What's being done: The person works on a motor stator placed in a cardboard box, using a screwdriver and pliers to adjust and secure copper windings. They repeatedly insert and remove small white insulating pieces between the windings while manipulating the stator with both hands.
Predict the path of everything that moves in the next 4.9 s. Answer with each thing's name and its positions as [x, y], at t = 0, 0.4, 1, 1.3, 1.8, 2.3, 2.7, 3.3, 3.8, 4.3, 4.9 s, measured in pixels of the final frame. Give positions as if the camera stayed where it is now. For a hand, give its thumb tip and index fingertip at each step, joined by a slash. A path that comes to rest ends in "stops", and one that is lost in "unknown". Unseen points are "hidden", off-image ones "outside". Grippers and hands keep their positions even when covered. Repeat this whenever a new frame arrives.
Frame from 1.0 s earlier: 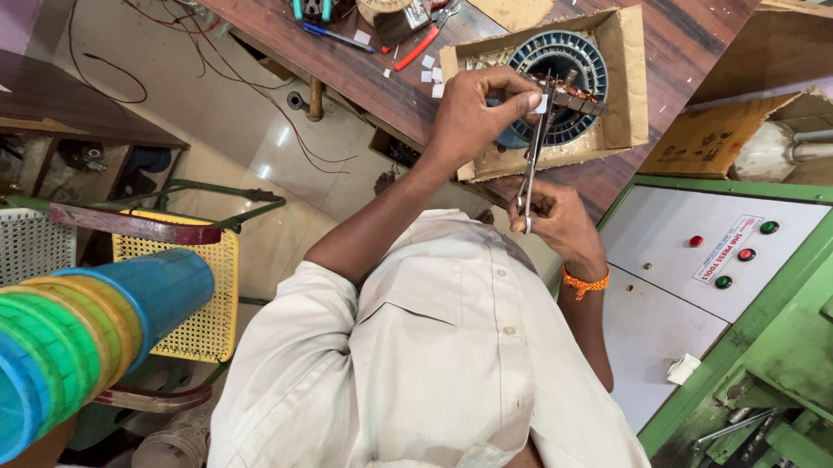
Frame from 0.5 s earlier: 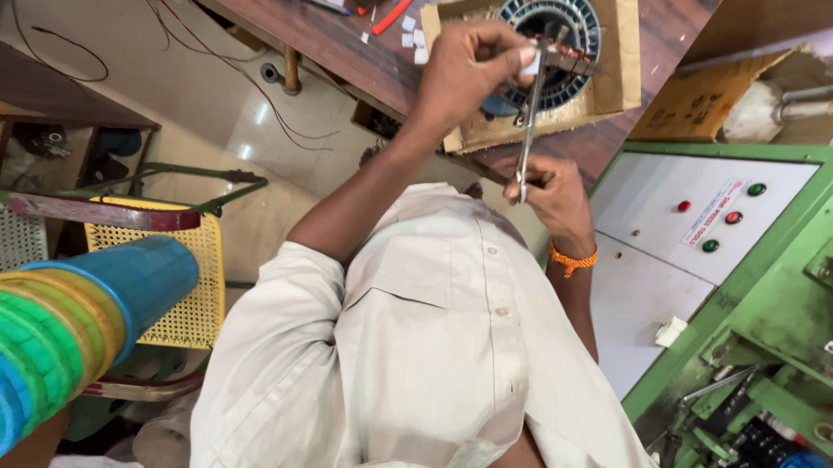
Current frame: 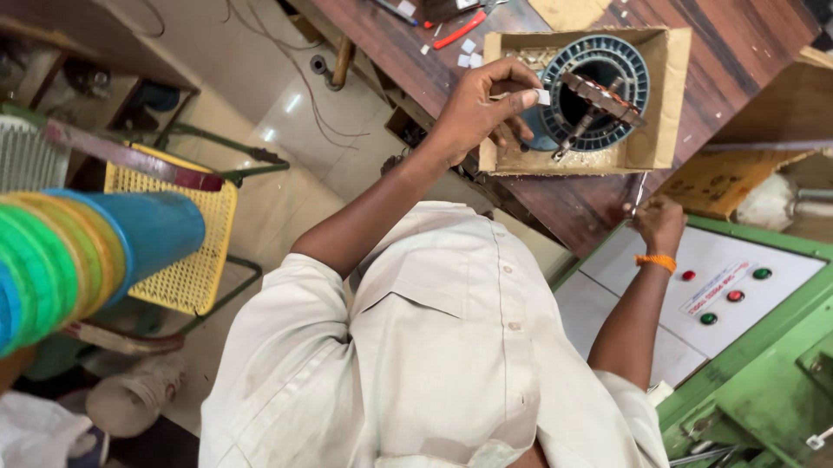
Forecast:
small white insulating paper piece: [543, 97] [533, 135] [572, 155] [578, 141] [576, 135] [599, 121] [593, 134] [604, 139] [609, 137] [618, 134] [585, 145]
left hand: [533, 95]/[536, 86] [525, 131]/[525, 128] [565, 148]/[564, 153] [572, 140]/[573, 139] [572, 134]/[568, 126] [592, 130]/[594, 120] [588, 138]/[592, 127] [599, 141]/[601, 130] [596, 148]/[606, 126] [610, 134]/[614, 126] [579, 145]/[577, 135]
right hand: [634, 200]/[645, 197] [709, 173]/[697, 160] [578, 159]/[585, 157] [589, 141]/[593, 145] [582, 133]/[581, 130] [611, 120]/[613, 121] [601, 133]/[613, 138] [603, 141]/[605, 135] [608, 134]/[613, 134] [630, 139]/[636, 122] [583, 147]/[596, 150]

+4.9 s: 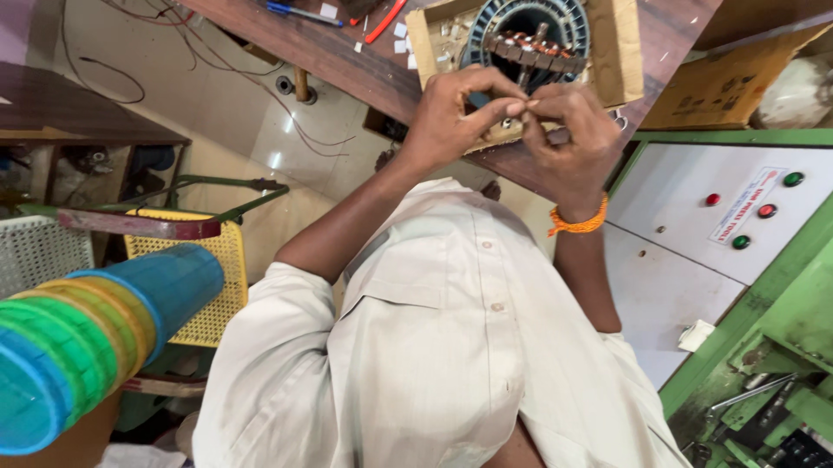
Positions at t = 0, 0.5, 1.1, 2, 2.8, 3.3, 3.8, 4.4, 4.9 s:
metal scissors: [620, 120] [620, 120] [620, 120] [620, 120] [632, 201] [569, 168] [548, 156] [559, 159] [601, 122]
small white insulating paper piece: [527, 104] [532, 103] [542, 106] [455, 74] [533, 72] [568, 107] [554, 110] [568, 113] [509, 98]
left hand: [520, 105]/[517, 95] [525, 105]/[520, 98] [534, 117]/[535, 88] [459, 78]/[460, 73] [526, 69]/[538, 59] [563, 98]/[565, 98] [549, 104]/[548, 105] [567, 103]/[560, 109] [499, 93]/[503, 86]
right hand: [527, 105]/[538, 106] [536, 106]/[546, 104] [554, 97]/[556, 89] [647, 107]/[653, 110] [596, 204]/[601, 191] [532, 222]/[526, 184] [508, 230]/[504, 188] [524, 229]/[517, 200] [594, 137]/[608, 121]

